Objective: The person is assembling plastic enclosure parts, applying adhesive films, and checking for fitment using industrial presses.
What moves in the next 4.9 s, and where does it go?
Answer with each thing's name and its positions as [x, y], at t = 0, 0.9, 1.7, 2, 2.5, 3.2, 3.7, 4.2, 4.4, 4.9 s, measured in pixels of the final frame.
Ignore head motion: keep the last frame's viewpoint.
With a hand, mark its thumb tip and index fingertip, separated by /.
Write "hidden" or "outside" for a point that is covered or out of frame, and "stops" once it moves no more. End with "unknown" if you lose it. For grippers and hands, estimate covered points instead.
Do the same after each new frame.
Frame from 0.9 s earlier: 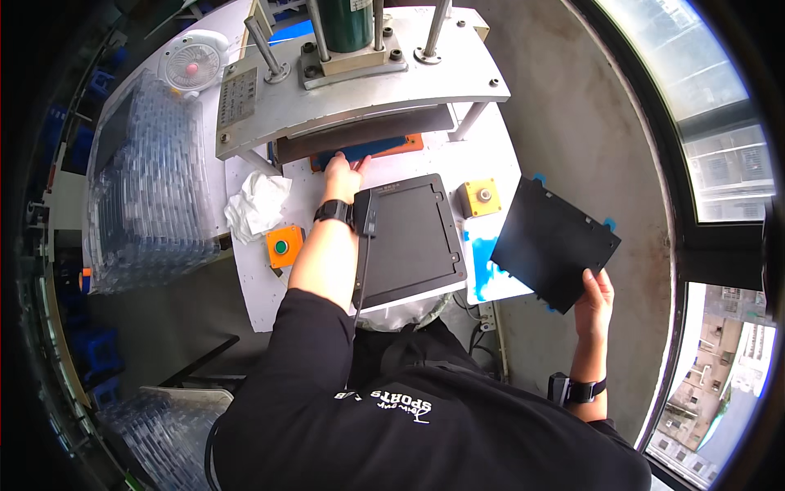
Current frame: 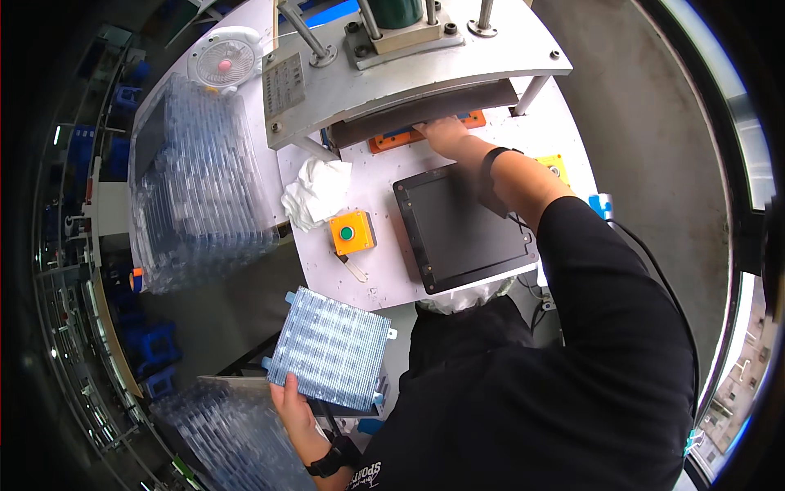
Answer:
black ribbed sheet: [330, 349] [354, 329] [456, 484] outside outside outside outside outside outside outside
blue protective film: [330, 349] [354, 329] [456, 484] outside outside outside outside outside outside outside
left hand: [289, 372]/[281, 354] [317, 371]/[305, 349] outside outside outside outside outside outside outside outside
right hand: [430, 131]/[413, 118] [494, 226]/[499, 191] outside/[404, 477] outside outside outside outside outside outside outside

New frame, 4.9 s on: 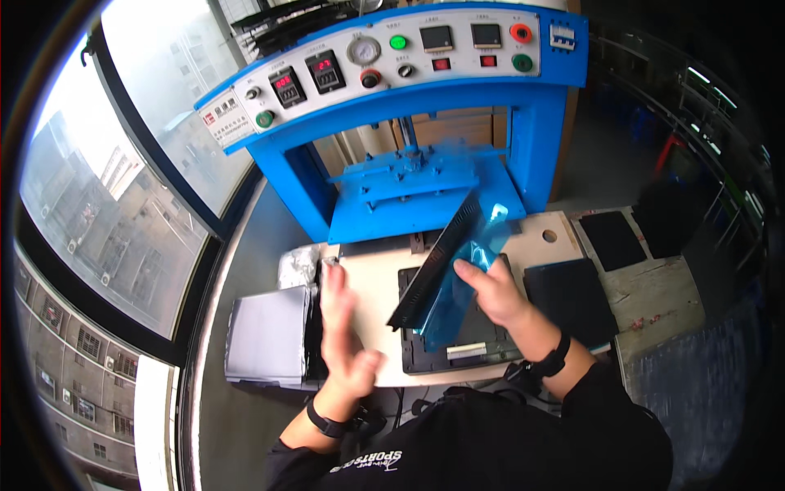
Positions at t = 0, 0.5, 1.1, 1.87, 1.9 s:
black ribbed sheet: [434, 261] [381, 378] [403, 365] [344, 342] [350, 342]
blue protective film: [464, 273] [421, 353] [506, 313] [486, 395] [486, 395]
left hand: [386, 362]/[351, 285] [396, 309]/[414, 282] [381, 290]/[434, 284] [387, 295]/[427, 297] [391, 292]/[431, 295]
right hand: [458, 265]/[447, 253] [411, 359]/[399, 361] [535, 295]/[524, 292] [505, 382]/[503, 385] [505, 378]/[502, 381]

